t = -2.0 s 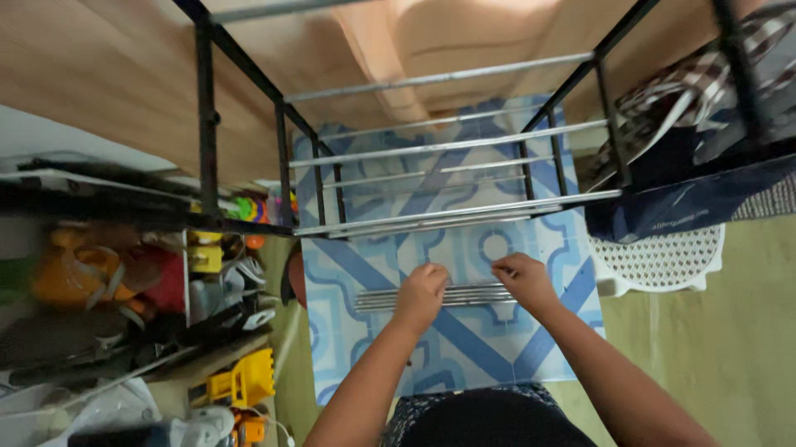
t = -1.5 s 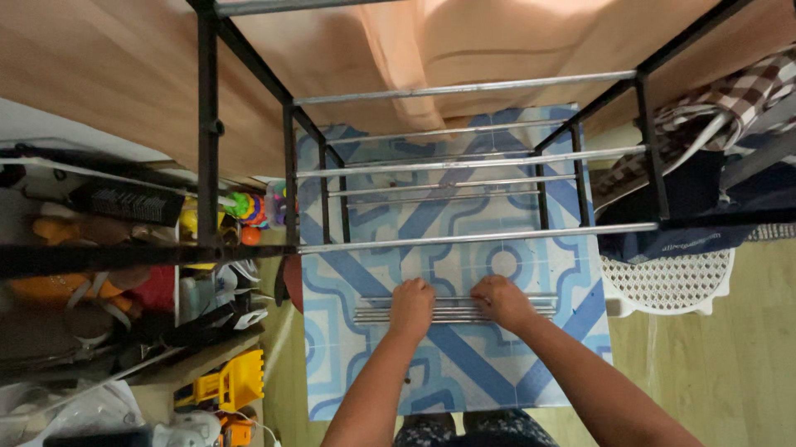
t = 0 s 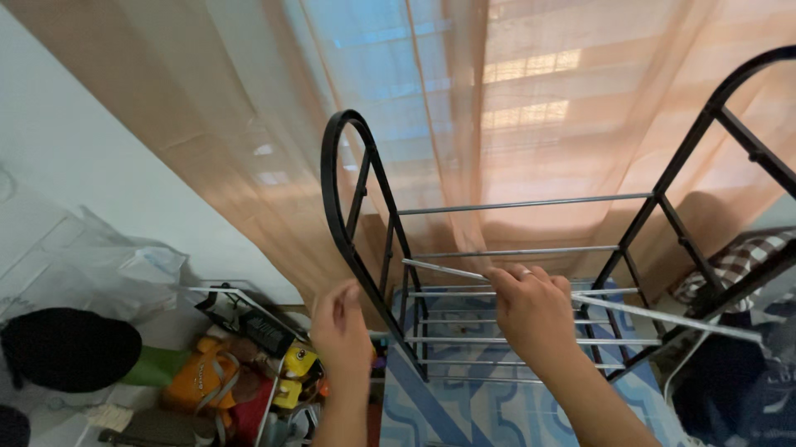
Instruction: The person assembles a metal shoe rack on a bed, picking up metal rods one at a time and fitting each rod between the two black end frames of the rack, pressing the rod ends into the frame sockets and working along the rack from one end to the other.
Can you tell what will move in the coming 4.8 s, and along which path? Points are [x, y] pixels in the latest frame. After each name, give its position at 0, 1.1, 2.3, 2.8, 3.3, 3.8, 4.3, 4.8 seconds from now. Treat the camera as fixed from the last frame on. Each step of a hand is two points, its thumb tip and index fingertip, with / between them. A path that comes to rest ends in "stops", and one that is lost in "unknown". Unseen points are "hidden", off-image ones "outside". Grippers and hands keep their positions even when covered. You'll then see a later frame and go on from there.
silver metal rod: [578, 298] [535, 250] [527, 249] [526, 246] [519, 250] stops
left hand: [352, 295]/[351, 287] [372, 267]/[376, 259] [458, 308]/[457, 285] [649, 268]/[658, 252] [681, 244]/[680, 234] [663, 244]/[673, 237] stops
right hand: [501, 288]/[490, 274] [414, 257]/[403, 248] [511, 262]/[507, 242] [706, 285]/[722, 266] [738, 238]/[709, 242] [692, 228]/[683, 248] [693, 236]/[686, 248] [702, 238]/[692, 253]

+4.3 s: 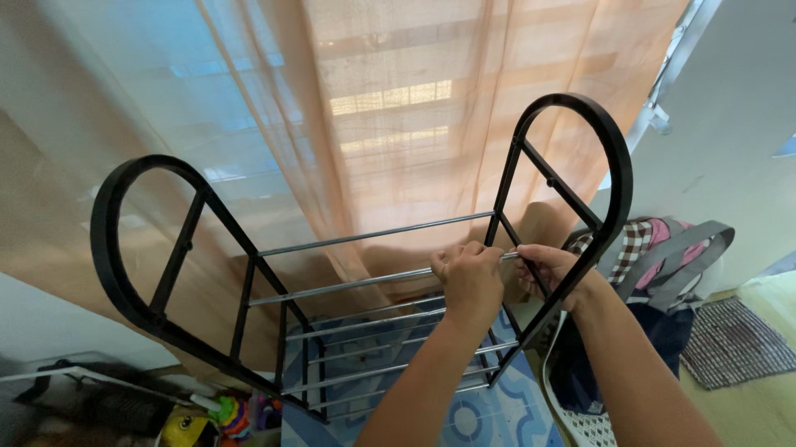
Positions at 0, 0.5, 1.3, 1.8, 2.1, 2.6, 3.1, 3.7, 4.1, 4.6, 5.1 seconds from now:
silver metal rod: hidden hidden hidden hidden hidden hidden outside [442, 432] [432, 391] [418, 344] [404, 335]
left hand: [497, 260]/[503, 256] [497, 260]/[507, 257] [497, 301]/[507, 278] [444, 425]/[442, 410] outside outside outside outside/[387, 430] [287, 428]/[291, 394] [225, 386]/[211, 365] [222, 376]/[217, 362]
right hand: [524, 246]/[521, 256] [530, 247]/[525, 261] [556, 270]/[540, 268] [540, 388]/[541, 385] outside outside [420, 443]/[413, 437] outside/[416, 425] [380, 401]/[365, 380] [301, 366]/[286, 354] [289, 360]/[279, 353]

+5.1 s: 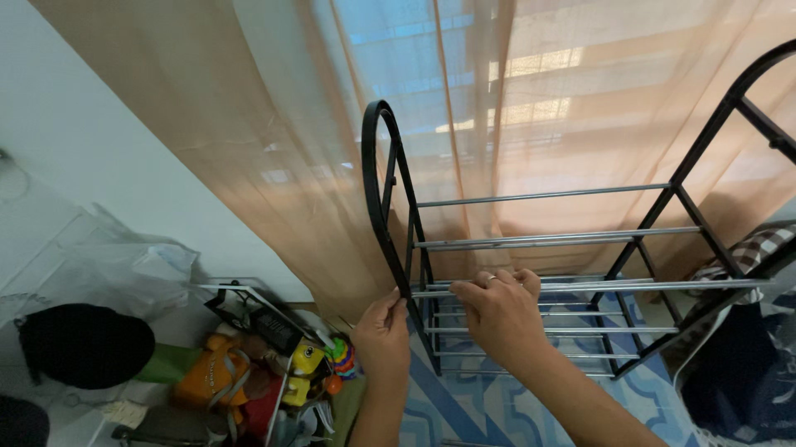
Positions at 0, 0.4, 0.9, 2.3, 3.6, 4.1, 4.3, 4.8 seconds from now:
silver metal rod: [587, 288] [591, 307] [576, 295] [569, 300] [570, 294] stops
left hand: [401, 301]/[396, 290] [403, 301]/[394, 291] [403, 303]/[394, 293] [742, 313]/[743, 307] [733, 299]/[740, 299] [731, 296]/[740, 299] stops
right hand: [465, 296]/[455, 289] [461, 303]/[449, 292] [456, 296]/[445, 294] [779, 319]/[778, 266] [766, 303]/[775, 293] [760, 304]/[766, 288] [759, 306]/[762, 291] [757, 303]/[759, 295]

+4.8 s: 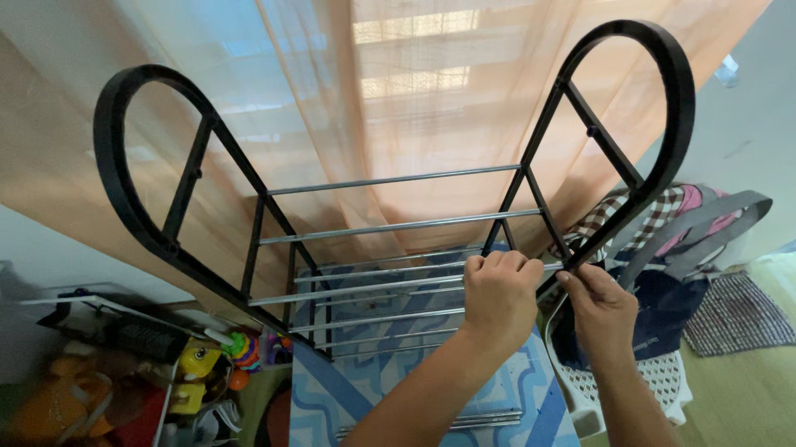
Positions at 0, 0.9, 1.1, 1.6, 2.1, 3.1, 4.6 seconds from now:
left hand: [531, 278]/[537, 279] [532, 278]/[538, 280] [532, 281]/[540, 279] [536, 281]/[548, 273] [534, 285]/[546, 279] [544, 274]/[551, 271] [401, 403]/[399, 399]
right hand: [564, 277]/[566, 269] [563, 276]/[564, 266] [565, 273]/[569, 267] [570, 277]/[566, 266] [569, 278]/[563, 267] [565, 275]/[565, 261] [448, 404]/[444, 395]

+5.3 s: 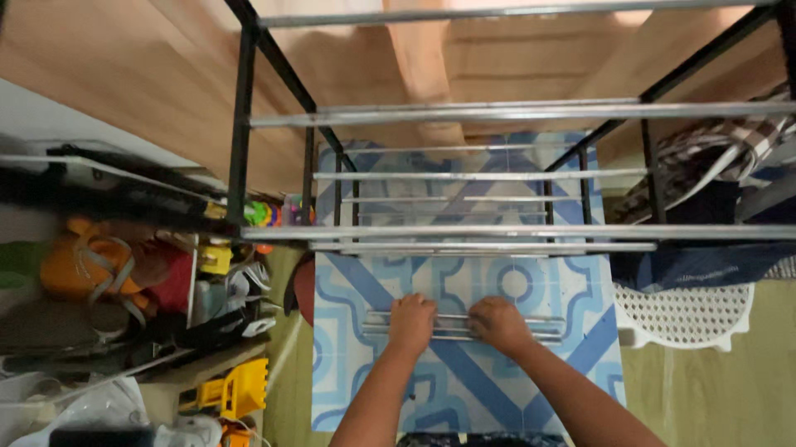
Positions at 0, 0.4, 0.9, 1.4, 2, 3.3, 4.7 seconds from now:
silver metal rod: [463, 317] [485, 303] [621, 361] [746, 59] outside outside outside
left hand: [434, 312]/[435, 312] [428, 308]/[431, 297] [450, 360]/[468, 355] outside outside outside outside
right hand: [468, 317]/[465, 311] [491, 304]/[490, 299] [523, 346]/[513, 301] outside outside outside outside

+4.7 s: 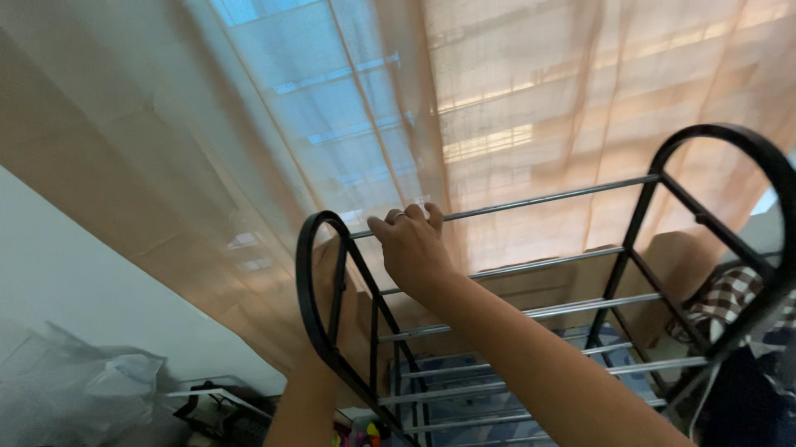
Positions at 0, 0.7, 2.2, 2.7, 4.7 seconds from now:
silver metal rod: [504, 206] [525, 220] [510, 194] [510, 195] hidden
left hand: [344, 272]/[345, 262] [459, 254]/[472, 215] [662, 165]/[674, 165] [665, 161]/[673, 161] [672, 444]/[663, 417]
right hand: [394, 236]/[371, 225] [555, 203]/[547, 184] [718, 164]/[692, 147] [719, 165]/[691, 152] outside

